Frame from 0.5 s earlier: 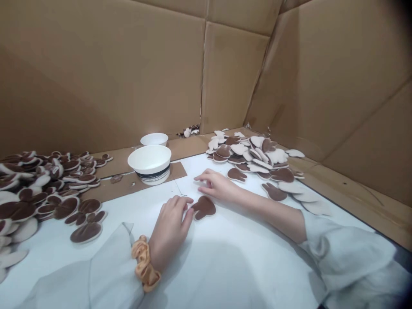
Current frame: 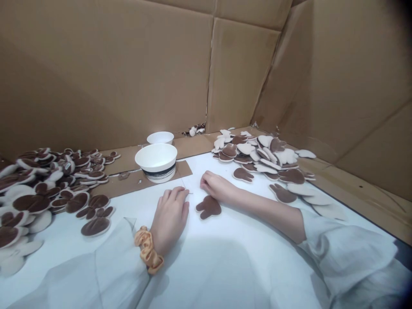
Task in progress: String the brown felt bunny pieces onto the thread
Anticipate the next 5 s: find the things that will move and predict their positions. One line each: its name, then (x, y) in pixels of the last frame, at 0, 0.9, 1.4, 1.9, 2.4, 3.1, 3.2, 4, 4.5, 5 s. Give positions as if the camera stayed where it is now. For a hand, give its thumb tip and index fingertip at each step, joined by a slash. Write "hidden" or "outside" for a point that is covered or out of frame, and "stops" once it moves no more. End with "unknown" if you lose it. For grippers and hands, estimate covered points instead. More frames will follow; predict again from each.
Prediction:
left hand: (187, 203)/(191, 193) (184, 201)/(190, 193) (186, 198)/(191, 197) (197, 212)/(201, 207) (196, 212)/(199, 210) (201, 216)/(206, 215) (201, 215)/(206, 216) (199, 213)/(206, 211) (205, 215)/(208, 212) (205, 214)/(206, 214)
right hand: (203, 185)/(202, 188) (193, 170)/(186, 166) (205, 164)/(201, 158) (214, 206)/(207, 211) (211, 211)/(205, 218) (210, 213)/(203, 219) (209, 212)/(202, 219) (220, 206)/(216, 211) (215, 211)/(209, 214) (214, 213)/(205, 217)

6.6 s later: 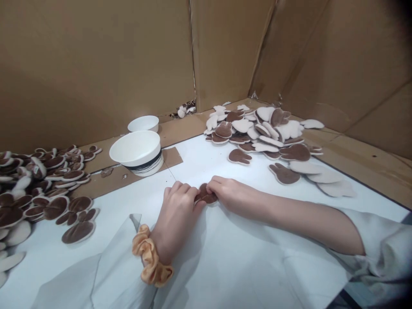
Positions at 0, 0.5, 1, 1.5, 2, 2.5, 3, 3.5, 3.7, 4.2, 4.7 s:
left hand: (201, 201)/(201, 201) (205, 197)/(200, 202) (204, 196)/(203, 198) (204, 190)/(203, 195) (203, 190)/(203, 194) (203, 190)/(203, 194) (202, 190)/(202, 193) (204, 197)/(203, 195) (203, 193)/(202, 194) stops
right hand: (212, 194)/(209, 199) (218, 192)/(217, 198) (220, 188)/(215, 193) (217, 184)/(215, 190) (212, 198)/(204, 186) (212, 193)/(205, 188) (216, 175)/(208, 176) (209, 199)/(205, 191) (209, 198)/(206, 191) (209, 194)/(205, 193) (209, 190)/(204, 194)

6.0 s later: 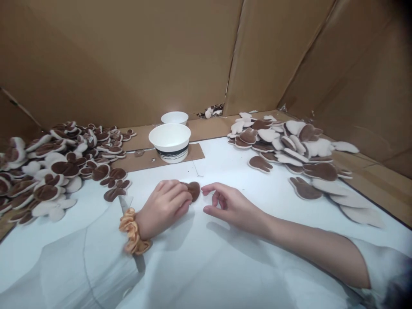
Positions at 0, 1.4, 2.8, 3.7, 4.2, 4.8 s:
left hand: (188, 199)/(191, 201) (185, 191)/(190, 185) (190, 193)/(189, 198) (191, 191)/(190, 196) (192, 188)/(194, 190) (190, 186)/(192, 189)
right hand: (206, 208)/(204, 194) (204, 186)/(200, 192) (193, 193)/(185, 196) (206, 187)/(205, 194) (198, 192)/(200, 194) (199, 185)/(195, 185)

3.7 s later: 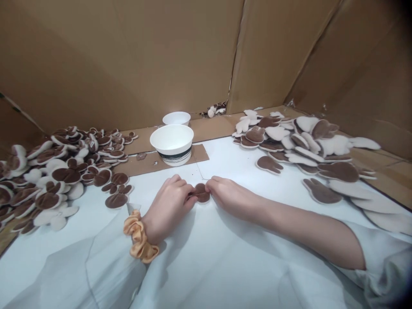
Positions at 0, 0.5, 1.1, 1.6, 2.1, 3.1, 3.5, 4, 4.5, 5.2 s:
brown felt bunny piece: (201, 193) (201, 190) (200, 189) (197, 191) (197, 191) (197, 191) (195, 190) (208, 180) (215, 162) (184, 177)
left hand: (196, 196)/(195, 201) (196, 193)/(198, 195) (195, 191)/(197, 193) (193, 191)/(196, 194) (194, 194)/(195, 194) (194, 193)/(192, 195) (193, 192)/(191, 195) (196, 178)/(200, 165) (198, 181)/(196, 180) (175, 208)/(180, 210)
right hand: (212, 192)/(211, 199) (203, 197)/(205, 199) (204, 189)/(200, 190) (197, 194)/(197, 195) (198, 192)/(199, 193) (199, 193)/(198, 193) (203, 189)/(201, 194) (215, 180)/(213, 185) (222, 164)/(221, 170) (191, 178)/(192, 184)

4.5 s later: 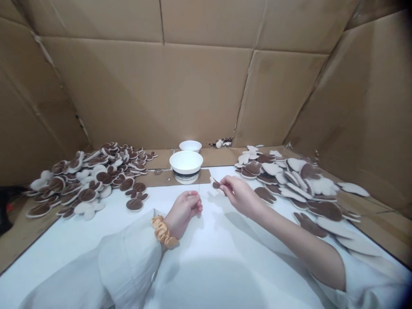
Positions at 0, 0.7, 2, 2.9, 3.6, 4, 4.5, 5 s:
brown felt bunny piece: (218, 184) (192, 192) (158, 176) (188, 208) (186, 211) (187, 208) (185, 214) (180, 223)
left hand: (202, 197)/(201, 196) (182, 216)/(185, 220) (183, 227)/(188, 232) (182, 224)/(185, 227) (179, 223)/(182, 224) (179, 222)/(181, 224) (182, 224)/(185, 225) (179, 211)/(183, 215)
right hand: (223, 187)/(222, 191) (197, 194)/(197, 199) (162, 177)/(160, 180) (195, 208)/(195, 213) (190, 212)/(192, 217) (194, 208)/(194, 213) (190, 214)/(191, 220) (184, 222)/(187, 222)

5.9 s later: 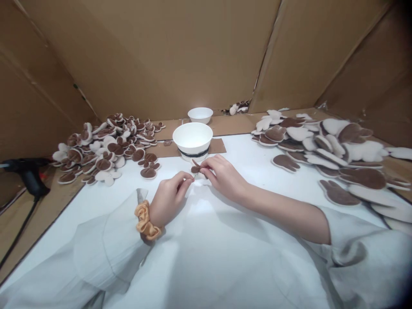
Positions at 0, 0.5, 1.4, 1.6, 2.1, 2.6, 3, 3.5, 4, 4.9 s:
brown felt bunny piece: (197, 168) (196, 172) (198, 165) (195, 170) (191, 184) (197, 171) (193, 179) (192, 184) (195, 170) (191, 186)
white bowl with black band: (192, 141) (192, 141) (190, 145) (190, 145) (198, 149) stops
left hand: (190, 181)/(193, 183) (193, 186)/(198, 188) (186, 181)/(191, 182) (191, 191)/(198, 190) (178, 175)/(186, 175) (192, 187)/(196, 188) (190, 188)/(192, 190) (185, 178)/(189, 183) (190, 182)/(188, 186) (190, 179)/(190, 186)
right hand: (202, 169)/(202, 173) (201, 172)/(202, 176) (204, 167)/(202, 168) (200, 172)/(200, 173) (198, 186)/(197, 184) (203, 172)/(201, 171) (197, 181)/(200, 182) (200, 187)/(196, 185) (202, 171)/(199, 174) (196, 186)/(197, 187)

